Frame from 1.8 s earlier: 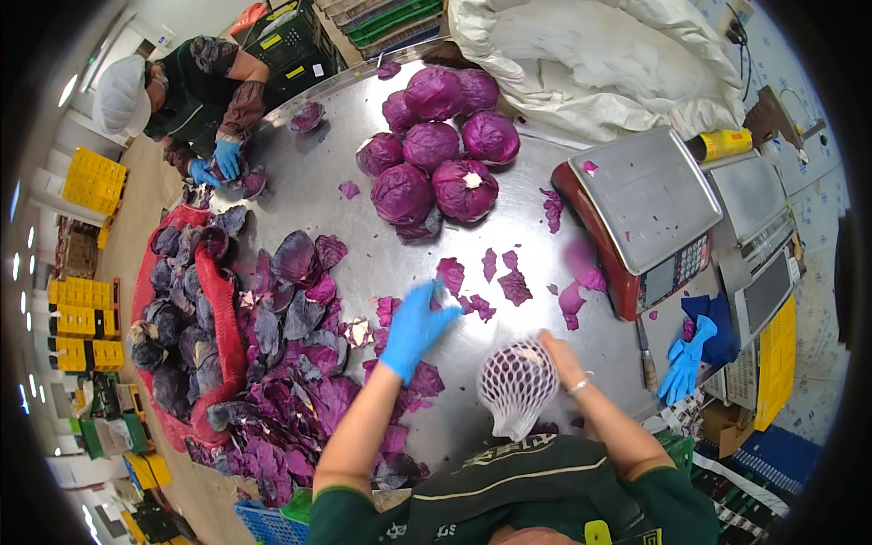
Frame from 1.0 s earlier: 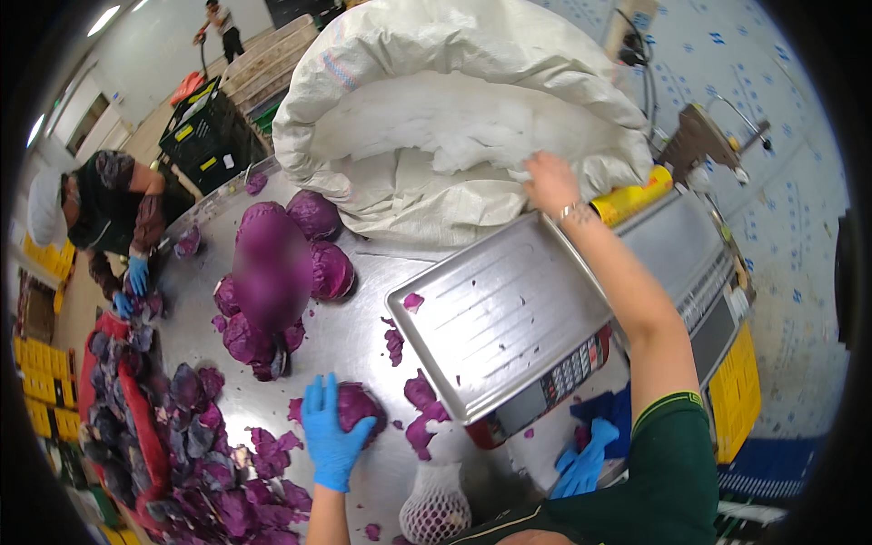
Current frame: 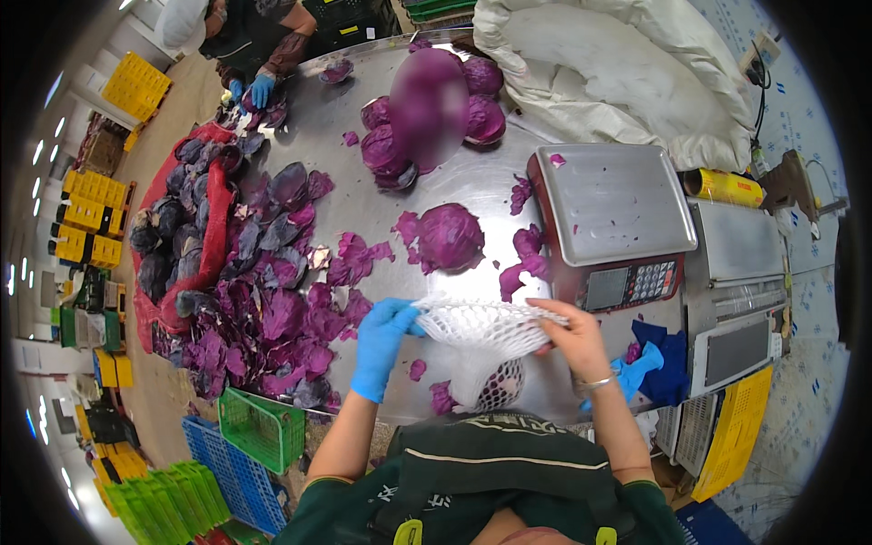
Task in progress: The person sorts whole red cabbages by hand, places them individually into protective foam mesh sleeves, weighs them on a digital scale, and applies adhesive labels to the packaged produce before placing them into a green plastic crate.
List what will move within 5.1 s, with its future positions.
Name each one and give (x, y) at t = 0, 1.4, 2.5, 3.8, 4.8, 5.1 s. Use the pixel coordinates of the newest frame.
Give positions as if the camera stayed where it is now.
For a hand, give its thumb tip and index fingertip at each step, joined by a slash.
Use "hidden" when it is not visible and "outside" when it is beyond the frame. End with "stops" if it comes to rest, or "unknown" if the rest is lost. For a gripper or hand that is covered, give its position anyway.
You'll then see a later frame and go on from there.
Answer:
red cabbage: (448, 236) (448, 236) (463, 255) (375, 360) stops
red cabbage: (386, 150) (386, 150) (386, 150) (446, 256) (457, 224) (460, 214)
white foam mesh sleeve: (484, 324) (494, 319) (460, 275) (375, 360) stops
bunch of white foam sleeves: hidden hidden hidden (657, 105) (421, 216) (380, 273)
left hand: (418, 314)/(419, 306) (427, 288)/(419, 251) (411, 254)/(414, 266) (426, 254)/(417, 241) (383, 270)/(383, 249) (404, 301)/(400, 296)
right hand: (538, 324)/(529, 305) (466, 287)/(453, 279) (509, 242)/(488, 248) (647, 92)/(672, 80) (441, 238)/(445, 230) (419, 340)/(434, 324)

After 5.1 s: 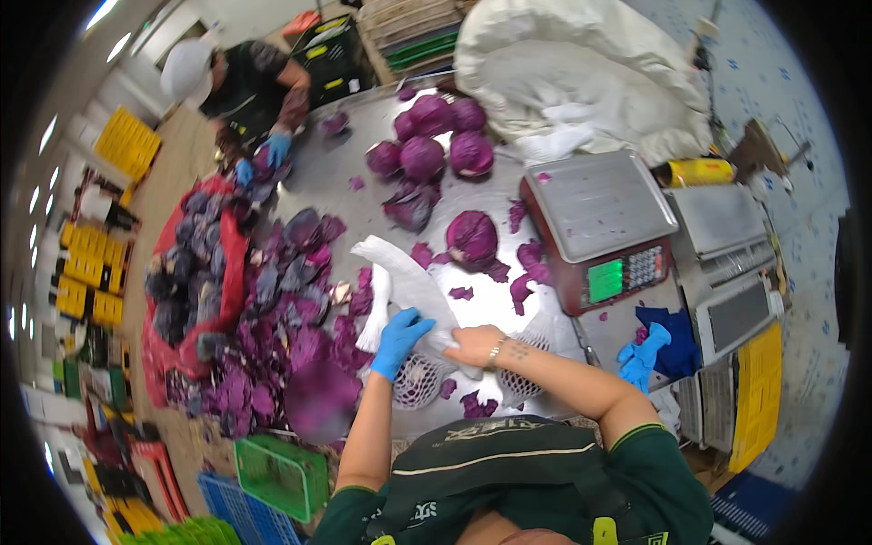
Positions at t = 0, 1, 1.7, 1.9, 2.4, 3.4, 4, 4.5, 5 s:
red cabbage: (471, 237) (471, 237) (471, 237) (471, 237) (477, 247) (493, 321) stops
bunch of white foam sleeves: (409, 293) (440, 344) stops
white foam mesh sleeve: hidden (427, 307) (416, 327) (492, 314) (473, 256) (494, 317) stops
white foam mesh sleeve: hidden hidden hidden hidden hidden (433, 267) (445, 300) (364, 293) (418, 242)
left hand: (428, 324)/(422, 321) (390, 298)/(391, 293) (425, 325)/(433, 298) (478, 337)/(489, 328) (431, 249)/(442, 254) (441, 276)/(425, 243) (424, 247)/(419, 212) (419, 262)/(417, 245) (355, 208)/(369, 204)
right hand: (446, 357)/(457, 343) (450, 289)/(452, 272) (454, 327)/(446, 309) (523, 259)/(491, 256) (507, 240)/(499, 248) (426, 277)/(429, 258) (456, 268)/(446, 263) (417, 260)/(409, 247) (428, 215)/(421, 206)

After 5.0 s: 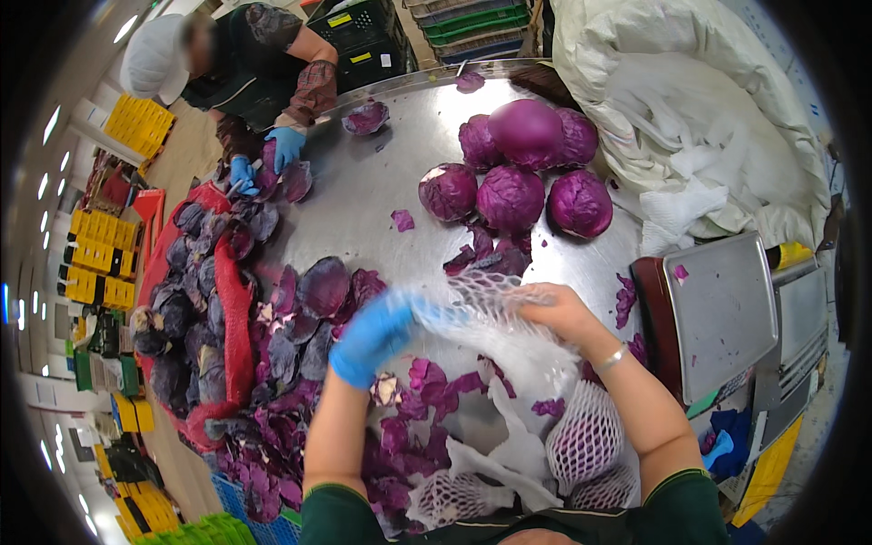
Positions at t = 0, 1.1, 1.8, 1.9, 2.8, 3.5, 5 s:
red cabbage: (447, 191) (609, 344) (596, 295) stops
red cabbage: hidden (430, 241) (430, 241) (430, 241) (429, 201) (769, 375) (717, 442)
white foam mesh sleeve: (490, 324) (603, 342) (594, 296) stops
white foam mesh sleeve: hidden hidden (525, 535) outside (480, 474) outside (713, 443)
left hand: (409, 303)/(429, 287) (499, 413)/(519, 405) (518, 505)/(520, 481) (512, 483)/(507, 483) (500, 454)/(503, 445) (542, 466)/(550, 479) (714, 223)/(703, 204)
right hand: (519, 309)/(505, 285) (650, 334)/(638, 339) (543, 476)/(548, 448) (539, 484)/(541, 463) (458, 215)/(419, 188) (695, 376)/(745, 323) (719, 432)/(705, 424)

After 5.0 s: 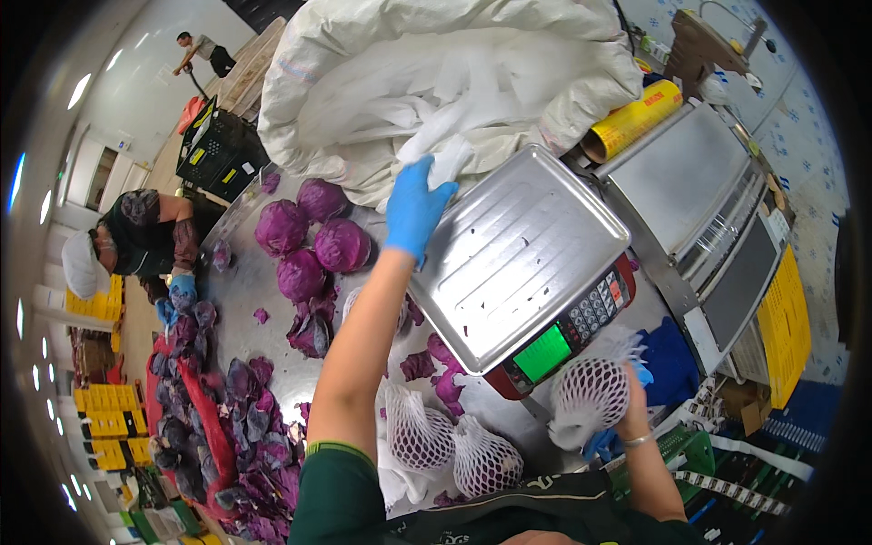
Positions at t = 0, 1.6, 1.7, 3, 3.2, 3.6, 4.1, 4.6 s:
red cabbage: (282, 225) (282, 225) (282, 225) (422, 356) (399, 359) (378, 388) (372, 392) (372, 392)
white foam mesh sleeve: (439, 158) (367, 409) (371, 405) (429, 356) (402, 356) (379, 385) (372, 392) (372, 392)
white foam mesh sleeve: hidden hidden hidden hidden (349, 448) (334, 479) (306, 425) (324, 484)
left hand: (453, 184)/(439, 173) (333, 422)/(356, 405) (324, 417)/(341, 392) (347, 391)/(354, 379) (396, 446)/(394, 429) (383, 492)/(384, 478) (324, 465)/(317, 449) (296, 470)/(301, 463)
right hand: (626, 370)/(600, 368) (344, 344)/(331, 349) (347, 341)/(343, 344) (446, 341)/(428, 336) (419, 331)/(420, 331) (352, 359)/(378, 345) (366, 388)/(355, 366) (363, 465)/(354, 454)

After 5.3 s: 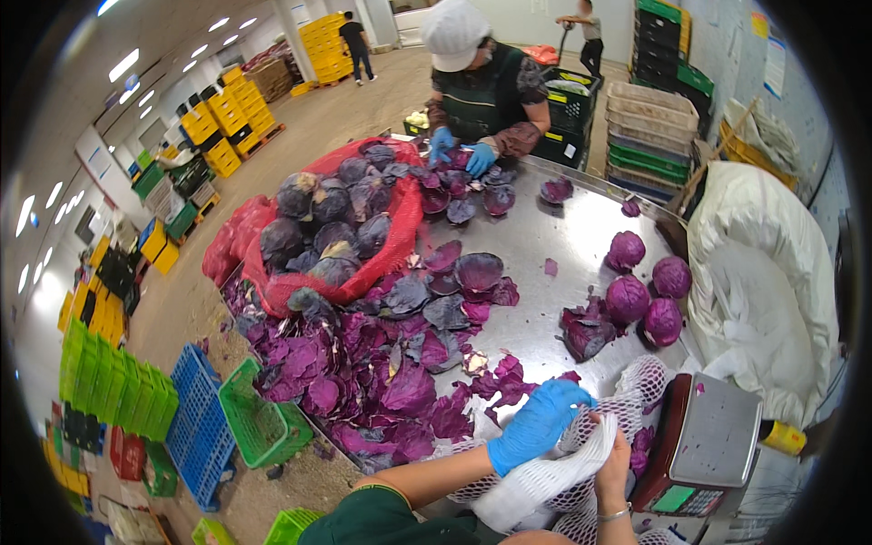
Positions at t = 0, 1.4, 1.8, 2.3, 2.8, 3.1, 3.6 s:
red cabbage: (627, 298) (627, 298) (613, 301) (623, 429) outside stops
white foam mesh sleeve: (552, 477) (567, 411) (607, 299) (620, 434) outside outside outside
white foam mesh sleeve: hidden hidden hidden hidden hidden (532, 436) (548, 383)
left hand: (574, 414)/(589, 400) (542, 418)/(545, 423) (603, 268)/(601, 268) (641, 375)/(632, 378) (502, 456)/(521, 447) (525, 427)/(543, 411) (544, 370)/(541, 363)
right hand: (595, 434)/(594, 416) (642, 394)/(627, 373) (637, 309)/(624, 313) (650, 409)/(631, 399) outside (658, 447)/(675, 423) (613, 261)/(638, 222)

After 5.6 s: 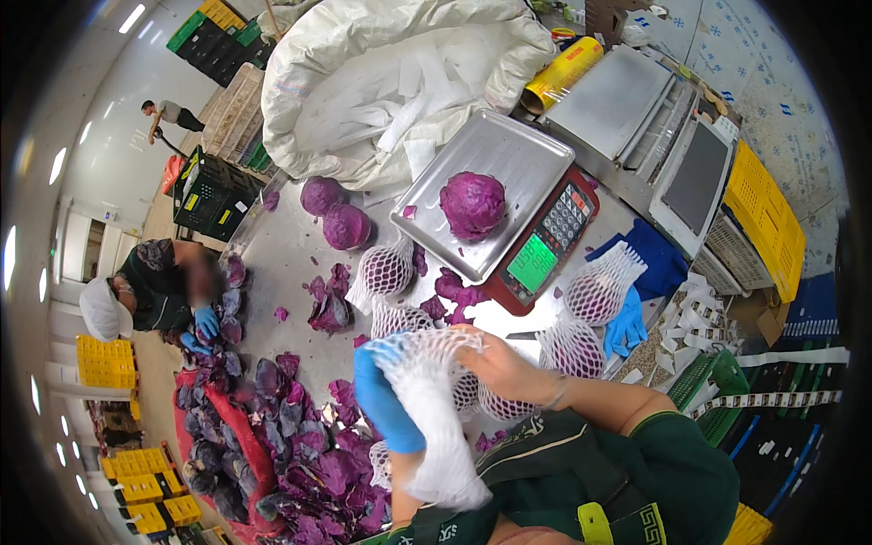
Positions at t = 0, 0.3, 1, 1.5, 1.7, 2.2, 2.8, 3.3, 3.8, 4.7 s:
red cabbage: (471, 204) (471, 204) (454, 380) (408, 431) (397, 418) (375, 416) stops
red cabbage: (346, 226) (346, 226) (346, 226) (346, 226) (353, 228) (335, 238) (446, 208) (430, 204) stops
white foam mesh sleeve: (433, 406) (525, 314) (431, 385) (403, 430) (391, 420) (375, 415) stops
white foam mesh sleeve: hidden hidden (398, 165) (398, 165) (398, 165) (398, 165) (403, 165) (401, 416) (436, 415) (425, 422)
left hand: (380, 349)/(416, 324) (496, 357)/(506, 334) (401, 340)/(399, 341) (396, 412)/(404, 415) (383, 384)/(386, 392) (356, 354)/(357, 351) (382, 147)/(378, 147) (364, 381)/(335, 359) (405, 423)/(388, 406) (404, 376)/(402, 342)
right hand: (460, 346)/(436, 345) (527, 265)/(508, 265) (483, 336)/(456, 344) (344, 283)/(338, 262) (342, 233)/(351, 193) (335, 250)/(336, 208) (463, 238)/(447, 160) (381, 370)/(369, 362) (412, 384)/(403, 373) (438, 393)/(429, 393)

